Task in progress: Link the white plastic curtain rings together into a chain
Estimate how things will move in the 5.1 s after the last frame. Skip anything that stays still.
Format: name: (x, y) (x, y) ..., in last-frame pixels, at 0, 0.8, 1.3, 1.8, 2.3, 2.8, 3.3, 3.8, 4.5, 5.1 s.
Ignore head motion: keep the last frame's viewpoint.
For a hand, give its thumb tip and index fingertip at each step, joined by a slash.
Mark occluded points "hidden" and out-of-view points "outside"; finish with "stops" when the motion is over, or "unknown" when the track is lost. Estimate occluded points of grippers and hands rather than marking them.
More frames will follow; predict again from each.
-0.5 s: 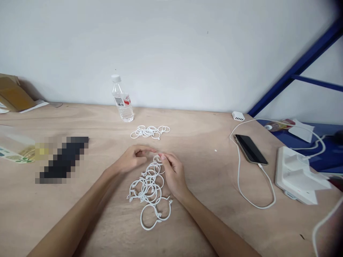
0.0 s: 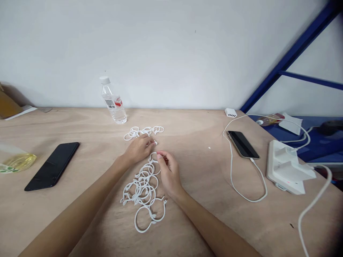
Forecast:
white plastic curtain ring: (151, 143) (152, 163) (150, 164) (151, 165) hidden hidden hidden hidden hidden hidden
white plastic curtain ring: hidden hidden hidden hidden (143, 134) (153, 157) (150, 161) (145, 160) hidden hidden
white plastic curtain ring: hidden hidden hidden hidden hidden hidden hidden hidden (141, 133) (153, 155)
left hand: (154, 143)/(153, 145) (149, 161)/(154, 160) (149, 159)/(152, 167) (151, 164)/(155, 161) (148, 135)/(147, 135) (152, 155)/(152, 157) (149, 158)/(146, 168) (148, 154)/(139, 166) (146, 136)/(148, 132) (151, 152)/(154, 152)
right hand: (160, 155)/(156, 153) (153, 158)/(153, 168) (150, 161)/(152, 174) (157, 156)/(151, 164) (159, 155)/(154, 160) (160, 155)/(154, 161) (154, 159)/(154, 170) (152, 162)/(151, 172) (154, 160)/(151, 161) (157, 156)/(157, 152)

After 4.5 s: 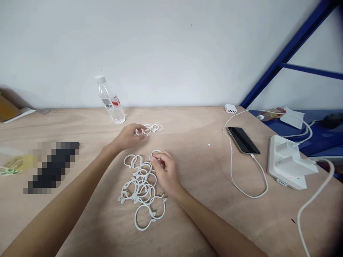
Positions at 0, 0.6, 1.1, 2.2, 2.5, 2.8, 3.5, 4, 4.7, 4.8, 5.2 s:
white plastic curtain ring: (140, 132) (152, 153) (149, 161) (150, 164) (150, 165) (143, 168) (143, 167) (135, 164) hidden hidden hidden
white plastic curtain ring: hidden hidden hidden hidden hidden hidden hidden hidden (130, 130) (136, 139) (150, 158)
left hand: (145, 135)/(147, 130) (150, 151)/(153, 151) (150, 160)/(155, 156) (149, 160)/(147, 172) (149, 162)/(145, 173) (143, 164)/(136, 173) (150, 165)/(142, 163) (138, 165)/(137, 166) (131, 134)/(133, 135) (136, 141)/(138, 142) (145, 168)/(151, 168)
right hand: (153, 158)/(150, 160) (156, 155)/(156, 150) (152, 158)/(152, 163) (152, 158)/(158, 173) (152, 160)/(155, 175) (144, 165)/(145, 180) (142, 164)/(155, 178) (142, 166)/(145, 178) (147, 165)/(144, 166) (151, 159)/(148, 158) (150, 155)/(152, 165)

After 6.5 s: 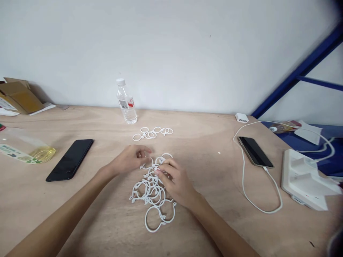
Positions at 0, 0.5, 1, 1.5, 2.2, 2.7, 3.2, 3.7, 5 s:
white plastic curtain ring: (137, 137) (139, 138) (164, 166) (160, 164) hidden hidden hidden hidden hidden
white plastic curtain ring: hidden hidden (149, 135) (149, 135) (149, 135) (152, 138) (162, 164) (161, 164) hidden
white plastic curtain ring: hidden hidden (153, 136) (153, 136) (153, 136) (153, 136) (153, 136) (153, 136) (168, 153)
left hand: (151, 156)/(152, 155) (142, 140)/(143, 141) (160, 163)/(162, 166) (160, 161)/(157, 176) (149, 142)/(152, 138) (155, 136)/(155, 137) (161, 163)/(162, 158) (160, 158)/(152, 170) (166, 162)/(168, 162)
right hand: (158, 170)/(155, 174) (160, 170)/(158, 168) (165, 161)/(163, 171) (165, 163)/(168, 180) (154, 178)/(153, 180) (173, 158)/(168, 157) (165, 161)/(162, 170) (164, 165)/(167, 179) (173, 153)/(168, 155)

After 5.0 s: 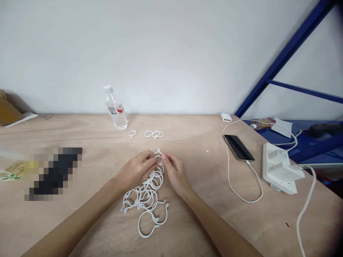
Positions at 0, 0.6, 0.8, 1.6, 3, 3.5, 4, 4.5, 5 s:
white plastic curtain ring: (158, 156) (154, 164) (155, 164) hidden hidden hidden hidden hidden hidden
white plastic curtain ring: (148, 133) (148, 133) (148, 133) (148, 132) (150, 161) hidden hidden hidden hidden
white plastic curtain ring: (155, 134) (155, 134) (155, 134) (155, 134) (155, 134) (152, 135) (154, 142) (158, 163) (156, 159)
left hand: (156, 165)/(159, 164) (150, 163)/(148, 171) (154, 162)/(150, 172) (150, 136)/(150, 137) (156, 157)/(148, 166) (148, 142)/(155, 137) (154, 143)/(155, 145) (157, 160)/(159, 164) (157, 156)/(155, 166)
right hand: (163, 156)/(159, 157) (154, 164)/(156, 171) (157, 161)/(160, 176) (151, 174)/(150, 176) (157, 165)/(161, 178) (152, 176)/(151, 182) (163, 162)/(163, 153) (159, 161)/(160, 166) (159, 165)/(161, 178)

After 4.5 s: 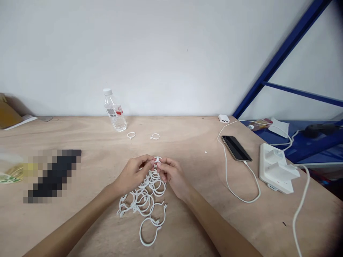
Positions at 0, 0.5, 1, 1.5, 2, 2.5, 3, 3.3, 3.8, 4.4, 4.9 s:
white plastic curtain ring: (131, 135) (131, 135) (131, 135) (132, 136) (156, 161) (153, 166) (149, 169) hidden hidden hidden hidden
white plastic curtain ring: (155, 136) (155, 136) (155, 136) (155, 136) (155, 136) (155, 136) (155, 136) (155, 136) (159, 142) (157, 171) (147, 171)
left hand: (155, 161)/(158, 165) (155, 158)/(153, 167) (139, 167)/(148, 167) (131, 138)/(132, 139) (153, 158)/(155, 161) (152, 165)/(152, 170) (148, 164)/(151, 169) (144, 149)/(153, 147) (155, 143)/(157, 145) (158, 163)/(158, 159) (147, 161)/(144, 174)
right hand: (157, 162)/(159, 167) (157, 166)/(160, 179) (149, 179)/(145, 178) (154, 172)/(150, 175) (160, 161)/(160, 160) (156, 164)/(157, 175) (153, 171)/(154, 180) (149, 176)/(148, 176) (161, 162)/(162, 155) (159, 165)/(160, 169) (150, 171)/(153, 182)

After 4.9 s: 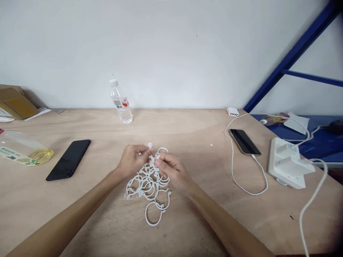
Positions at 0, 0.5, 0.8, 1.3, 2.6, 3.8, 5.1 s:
white plastic curtain ring: (154, 213) (154, 213) (154, 213) (154, 213) (180, 169) hidden hidden
white plastic curtain ring: (162, 200) (162, 200) (162, 200) (162, 200) (187, 172) (169, 148) (165, 147)
pile of white curtain rings: (147, 180) (147, 180) (147, 180) (147, 180) (168, 144) (166, 134) (166, 134)
left hand: (153, 150)/(150, 162) (137, 168)/(143, 161) (123, 181)/(125, 161) (125, 185)/(125, 164) (171, 161)/(163, 137) (159, 159)/(160, 146) (163, 151)/(164, 151)
right hand: (156, 159)/(158, 169) (150, 173)/(150, 170) (176, 159)/(175, 150) (180, 159)/(177, 151) (186, 163)/(189, 165) (169, 148)/(172, 148) (167, 150)/(167, 149)

